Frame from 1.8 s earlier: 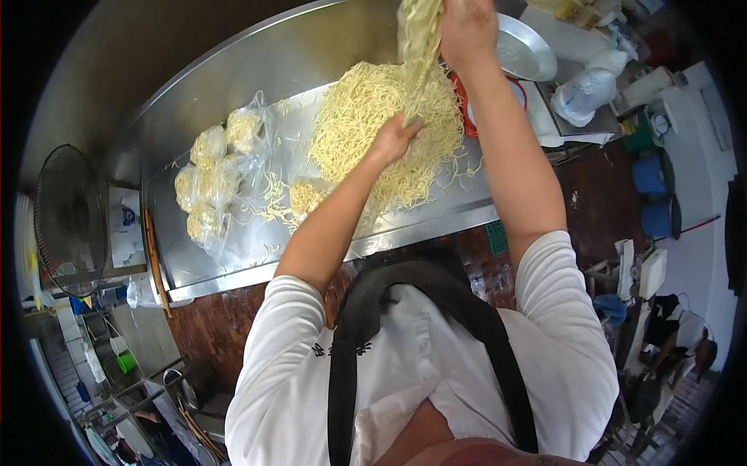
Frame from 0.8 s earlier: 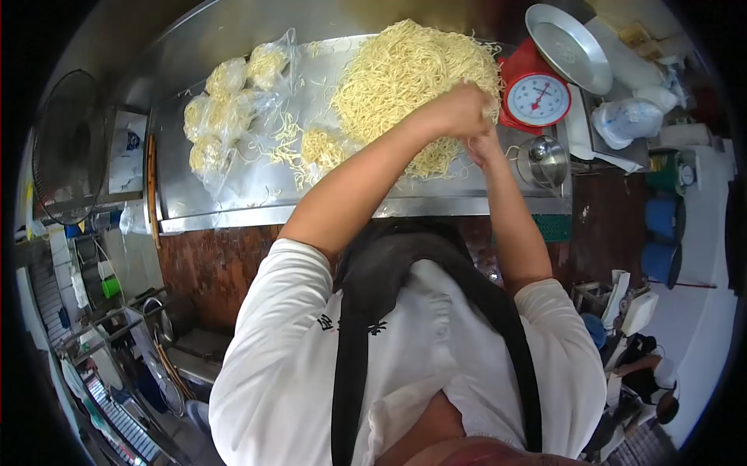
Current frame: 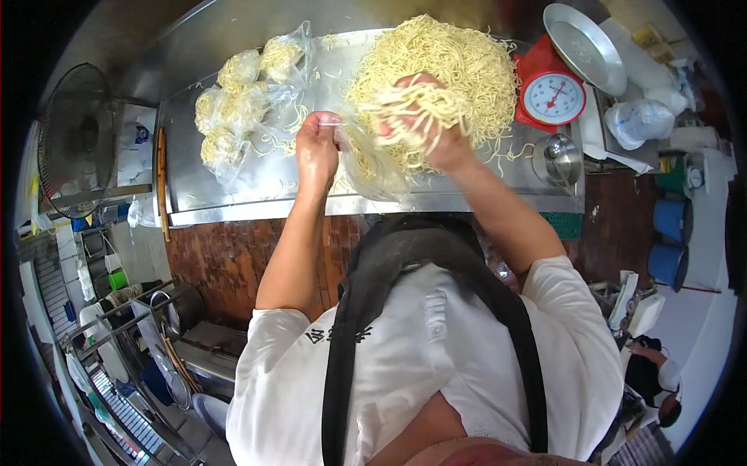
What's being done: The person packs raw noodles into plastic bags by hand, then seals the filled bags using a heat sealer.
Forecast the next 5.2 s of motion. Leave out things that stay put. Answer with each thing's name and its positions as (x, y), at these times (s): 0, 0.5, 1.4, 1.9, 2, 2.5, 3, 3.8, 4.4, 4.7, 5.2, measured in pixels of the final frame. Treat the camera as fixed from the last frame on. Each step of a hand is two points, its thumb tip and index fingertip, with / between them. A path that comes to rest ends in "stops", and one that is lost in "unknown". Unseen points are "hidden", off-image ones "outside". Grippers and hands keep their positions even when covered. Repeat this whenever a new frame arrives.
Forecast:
clear plastic noodle bag: (369, 165) (369, 149) (164, 144) (192, 156) stops
clear plastic noodle bag: hidden hidden hidden hidden hidden (683, 120) (483, 117) (324, 144) (324, 167) (296, 168) (339, 28)
handful of yellow noodles: hidden hidden hidden hidden hidden hidden hidden hidden hidden (364, 82) outside
left hand: (329, 118)/(340, 123) (337, 124)/(339, 127) (106, 133)/(112, 128) (338, 116)/(332, 107) (394, 125)/(386, 109) (459, 140)/(455, 133) (449, 56)/(478, 85) (260, 138)/(262, 134) (245, 147)/(254, 139) (243, 131)/(238, 129) (295, 7)/(288, 9)
right hand: (435, 96)/(397, 94) (358, 138)/(352, 139) (362, 159)/(351, 151) (666, 138)/(674, 134) (671, 133)/(677, 127) (707, 127)/(706, 125) (531, 144)/(519, 135) (392, 59)/(385, 50) (412, 75)/(386, 51) (375, 85)/(365, 77) outside

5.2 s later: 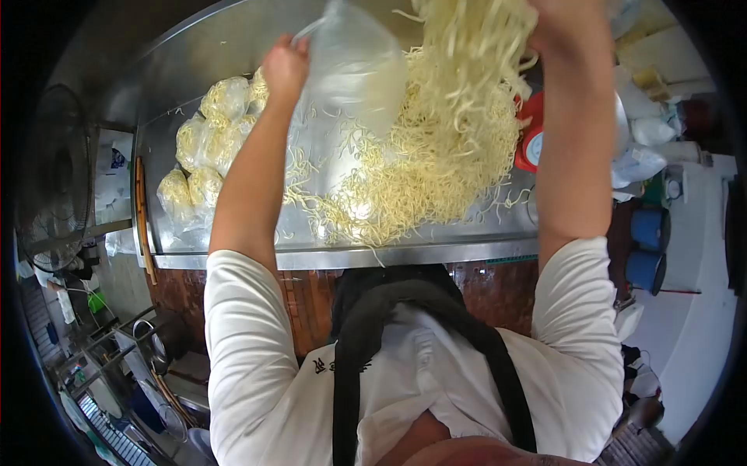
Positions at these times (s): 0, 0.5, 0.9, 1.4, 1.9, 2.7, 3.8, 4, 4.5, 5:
clear plastic noodle bag: (354, 72) (364, 117) (357, 132) (365, 156) (345, 169) (325, 170) (347, 171) (351, 171) (342, 182) (335, 192)
handful of yellow noodles: (473, 47) (358, 113) (349, 129) hidden hidden hidden hidden hidden hidden hidden
left hand: (303, 41)/(294, 41) (362, 164)/(360, 159) (381, 176)/(380, 172) (392, 156)/(392, 134) (353, 174)/(352, 150) (339, 188)/(339, 183) (314, 158)/(326, 151) (376, 171)/(362, 149) (343, 197)/(340, 194) (315, 195)/(321, 195)
right hand: outside (363, 141)/(360, 132) (372, 142)/(367, 132) (418, 162)/(410, 143) (431, 115)/(430, 108) (361, 188)/(357, 177) (387, 174)/(381, 156) (374, 173)/(369, 156) (402, 164)/(409, 167) (386, 176)/(377, 156)

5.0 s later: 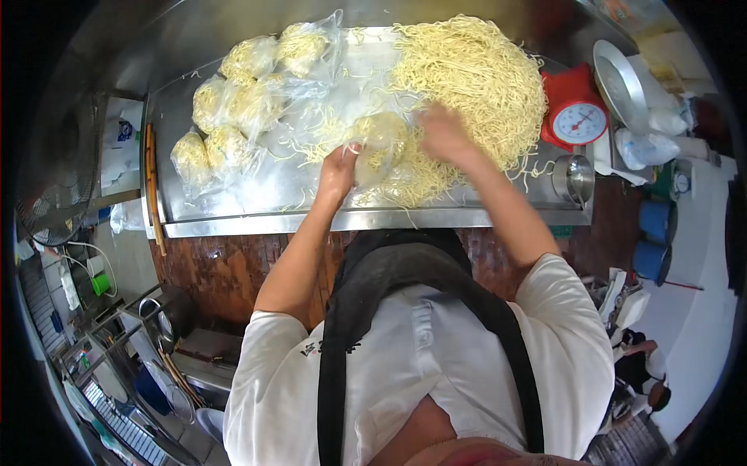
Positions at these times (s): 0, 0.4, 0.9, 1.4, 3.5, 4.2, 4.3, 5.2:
clear plastic noodle bag: (377, 146) (376, 143) (421, 119) hidden (156, 104) (189, 122) stops
left hand: (357, 146)/(361, 148) (382, 153)/(379, 150) (477, 108)/(483, 114) unknown
right hand: (430, 132)/(420, 112) (449, 132)/(449, 131) (480, 123)/(483, 106) unknown

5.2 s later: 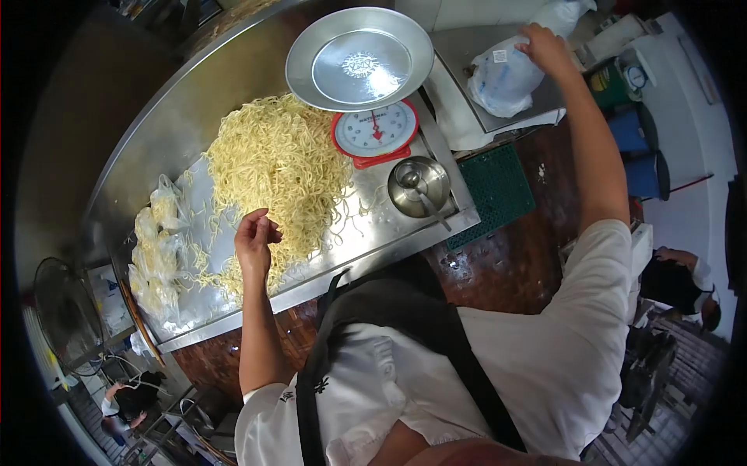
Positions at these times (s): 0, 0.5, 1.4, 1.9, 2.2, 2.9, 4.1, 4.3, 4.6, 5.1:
clear plastic noodle bag: hidden hidden (318, 262) (206, 298) (199, 317) (145, 227) (188, 233) (194, 229) (192, 244) (164, 263)
handful of yellow noodles: hidden hidden hidden hidden (217, 196) (103, 225) (188, 229) (193, 227) hidden hidden
right hand: (523, 35)/(525, 28) (527, 33)/(527, 29) (331, 252)/(325, 242) (217, 195)/(202, 186) (226, 191)/(219, 185) (33, 193)/(34, 179) (208, 248)/(200, 234) (216, 234)/(205, 226) (207, 240)/(195, 227) (203, 232)/(195, 217)

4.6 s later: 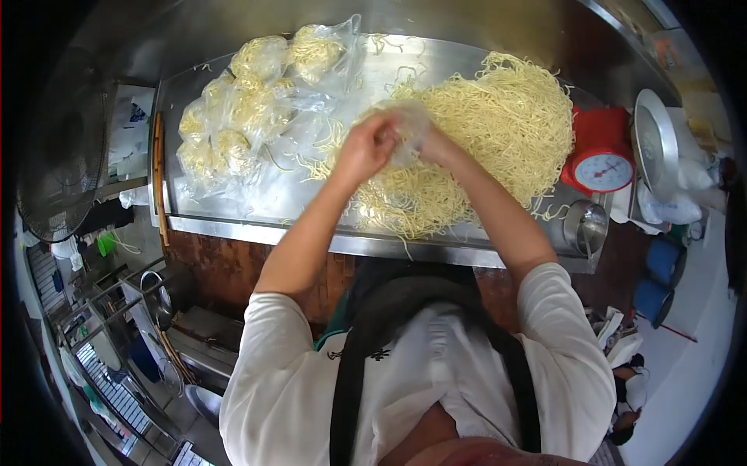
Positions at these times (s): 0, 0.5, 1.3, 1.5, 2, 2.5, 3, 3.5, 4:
clear plastic noodle bag: (391, 132) (368, 137) (346, 159) (338, 155) (360, 168) (361, 216) (352, 196) (355, 166) (372, 168)
left hand: (403, 142)/(408, 118) (363, 144)/(369, 123) (374, 192)/(362, 168) (380, 169)/(377, 169) (378, 175)/(378, 154) (365, 196)/(354, 182) (338, 198)/(336, 178) (326, 172)/(328, 167) (349, 163)/(350, 151)
right hand: (399, 137)/(391, 111) (408, 125)/(411, 101) (485, 116)/(477, 107) (385, 161)/(378, 161) (424, 185)/(407, 161) (384, 150)/(381, 143) (528, 74)/(529, 66) (381, 169)/(375, 152) (402, 173)/(395, 150)

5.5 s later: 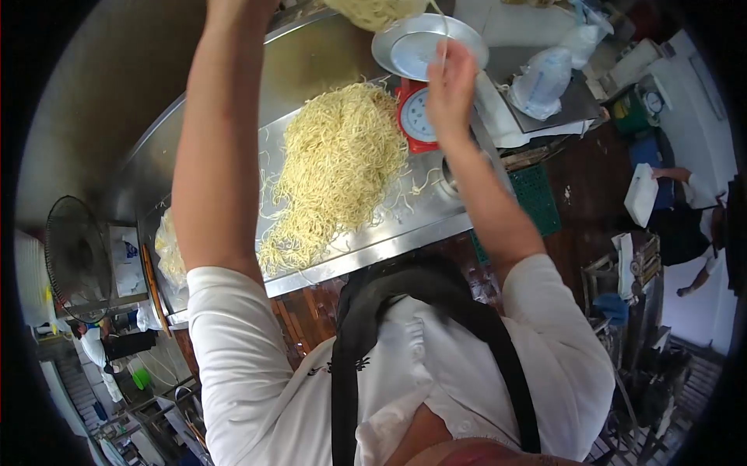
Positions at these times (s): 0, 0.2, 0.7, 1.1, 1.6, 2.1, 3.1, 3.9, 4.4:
clear plastic noodle bag: (373, 10) (416, 25) (432, 51) (437, 52) (431, 49) (356, 117) hidden (285, 115) (417, 42)
left hand: outside outside (404, 44)/(394, 20) (288, 162)/(326, 183) (408, 34)/(370, 24) (317, 82)/(335, 88) unknown
right hand: (431, 62)/(444, 45) (438, 120)/(433, 121) (356, 292)/(347, 294) (295, 158)/(288, 160) (369, 173)/(364, 172) (378, 112)/(368, 107) unknown

